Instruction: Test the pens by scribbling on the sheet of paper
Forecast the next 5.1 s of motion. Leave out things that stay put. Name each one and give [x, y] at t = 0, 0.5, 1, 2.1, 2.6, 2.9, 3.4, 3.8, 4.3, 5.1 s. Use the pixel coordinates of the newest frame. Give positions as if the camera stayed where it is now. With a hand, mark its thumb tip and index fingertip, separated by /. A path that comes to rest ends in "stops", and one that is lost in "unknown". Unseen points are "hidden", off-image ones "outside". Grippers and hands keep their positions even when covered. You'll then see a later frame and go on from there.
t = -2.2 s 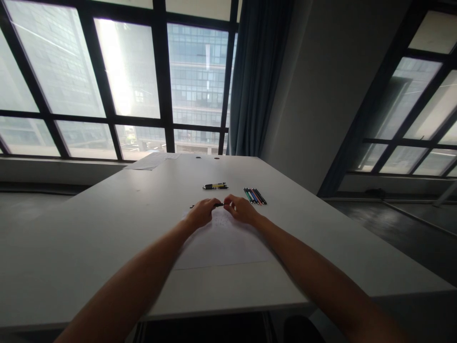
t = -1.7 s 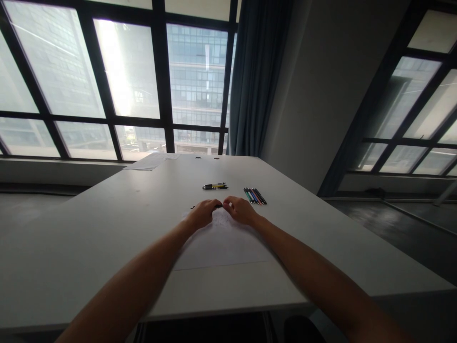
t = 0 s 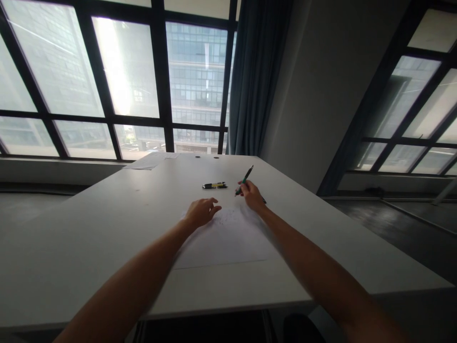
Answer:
green pen: [244, 180] [267, 193] [265, 197] stops
black pen: [214, 188] [214, 188] [214, 188] [215, 188] [208, 193] [204, 189] [219, 195] [220, 198] [224, 198] [220, 198]
left hand: [220, 207]/[218, 204] [215, 208]/[214, 210] [212, 209]/[212, 211] [214, 215]/[213, 214] [214, 198]/[214, 198] [208, 192]/[211, 193] [213, 201]/[214, 197] stops
right hand: [242, 185]/[237, 185] [270, 194]/[270, 195] [269, 197]/[267, 194] [225, 192]/[225, 190] [222, 201]/[221, 199] [214, 205]/[216, 199] [224, 197]/[228, 198] [228, 197]/[224, 198] [229, 200]/[226, 198] [224, 195]/[227, 206]

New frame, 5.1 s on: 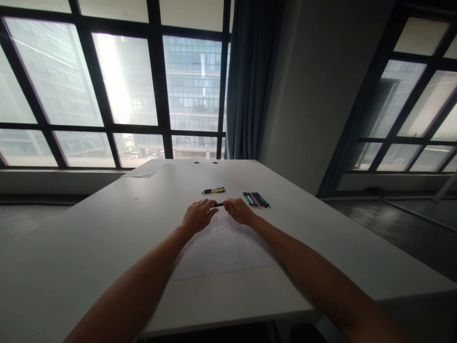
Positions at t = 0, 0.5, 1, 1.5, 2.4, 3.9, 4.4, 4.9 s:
black pen: [218, 205] [215, 207] [214, 208] [214, 208] [208, 207] [210, 211] stops
left hand: [215, 208]/[216, 205] [214, 210]/[214, 210] [213, 210]/[213, 211] [213, 211]/[213, 212] [208, 210]/[211, 207] [214, 212]/[212, 212] stops
right hand: [223, 201]/[226, 212] [219, 208]/[221, 208] [221, 208]/[223, 209] [222, 208]/[222, 209] [229, 206]/[227, 206] [237, 207]/[230, 207] unknown

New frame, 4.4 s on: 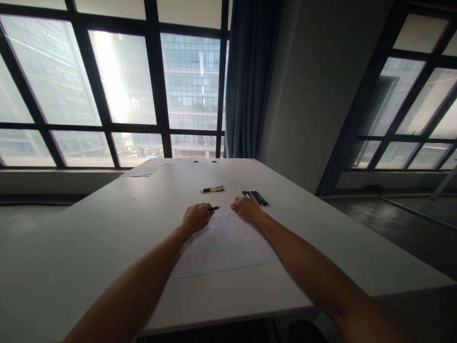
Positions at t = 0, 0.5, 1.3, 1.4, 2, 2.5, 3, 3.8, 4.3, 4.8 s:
black pen: [209, 210] [211, 208] [210, 209] [210, 209] [206, 211] [194, 208] [201, 210] [208, 214] [203, 206] [201, 202]
thin pen ink refill: hidden hidden hidden hidden [219, 210] [233, 201] [228, 212] [228, 207] [229, 201] [229, 197]
left hand: [213, 211]/[211, 212] [212, 210]/[213, 210] [214, 212]/[213, 212] [215, 212]/[213, 212] [219, 211]/[212, 214] [207, 204]/[202, 209] [206, 211]/[211, 207] [210, 217]/[215, 216] [207, 206]/[210, 205] [203, 202]/[205, 201]

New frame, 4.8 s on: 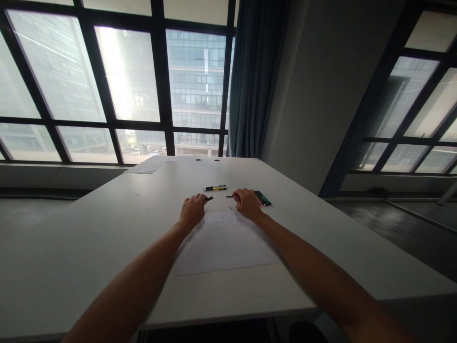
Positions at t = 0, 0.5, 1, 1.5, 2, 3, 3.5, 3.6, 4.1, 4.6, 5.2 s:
black pen: [203, 200] [208, 201] [208, 202] [211, 205] [212, 205] [212, 206] [212, 207] [212, 207] [213, 206] [215, 207] [217, 206]
thin pen ink refill: [231, 196] [221, 195] hidden hidden hidden hidden hidden hidden hidden hidden hidden
left hand: [205, 200]/[207, 200] [208, 202]/[210, 200] [210, 204]/[212, 201] [212, 207]/[214, 205] [212, 207]/[215, 205] [213, 207]/[215, 205] [213, 208]/[215, 206] stops
right hand: [235, 196]/[233, 198] [228, 196]/[226, 192] [226, 205]/[227, 206] [226, 202]/[224, 203] [226, 202]/[224, 204] [231, 203]/[223, 197] [236, 206]/[234, 207] [232, 205]/[229, 205] [227, 204]/[224, 203] [223, 206]/[221, 207] [225, 209]/[224, 208]

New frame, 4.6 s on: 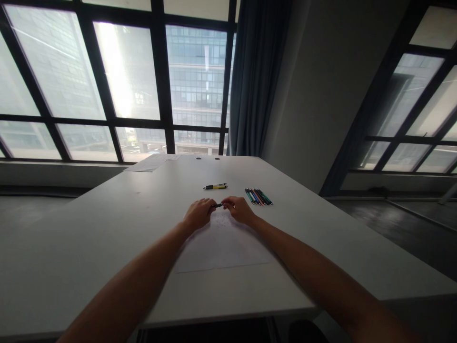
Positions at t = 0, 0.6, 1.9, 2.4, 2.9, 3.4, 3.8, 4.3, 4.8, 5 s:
black pen: [215, 206] [217, 205] [220, 205] [225, 201] [218, 202] [228, 207] [226, 208] [231, 204] [242, 194] [237, 202]
left hand: [214, 208]/[217, 207] [215, 207]/[218, 206] [217, 208]/[220, 206] [214, 204]/[213, 205] [217, 204]/[213, 201] [213, 212]/[213, 212] [212, 213]/[213, 213] [212, 213]/[213, 213] [213, 218]/[216, 213] [212, 219]/[218, 213]
right hand: [223, 204]/[221, 206] [225, 207]/[224, 206] [227, 201]/[229, 212] [231, 198]/[232, 206] [224, 204]/[219, 202] [216, 213]/[229, 208] [216, 217]/[228, 209] [219, 210]/[231, 205] [232, 190]/[233, 199] [221, 208]/[225, 208]

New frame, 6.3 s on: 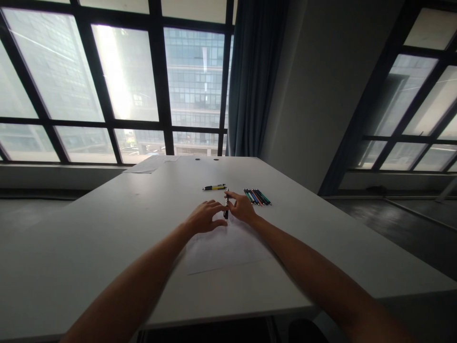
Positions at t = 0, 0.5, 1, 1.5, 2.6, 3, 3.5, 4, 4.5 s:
black pen: [226, 204] [228, 199] [278, 187] [270, 198] stops
yellow pen with black grip: [214, 188] [214, 188] [214, 188] [214, 188] [214, 188] [214, 190] [213, 200] [223, 199] [223, 198]
left hand: [228, 223]/[231, 211] [218, 214]/[229, 208] [217, 221]/[217, 219] [214, 219]/[214, 217] [211, 218]/[213, 217] [211, 215]/[213, 217] [215, 197]/[214, 198] [212, 207]/[213, 204] [215, 207]/[216, 205]
right hand: [228, 202]/[224, 192] [233, 195]/[229, 188] [277, 189]/[276, 181] [273, 200]/[272, 197] [224, 189]/[223, 186] [219, 194]/[219, 193] [223, 205]/[221, 203] [232, 195]/[233, 191] [235, 186]/[234, 190]

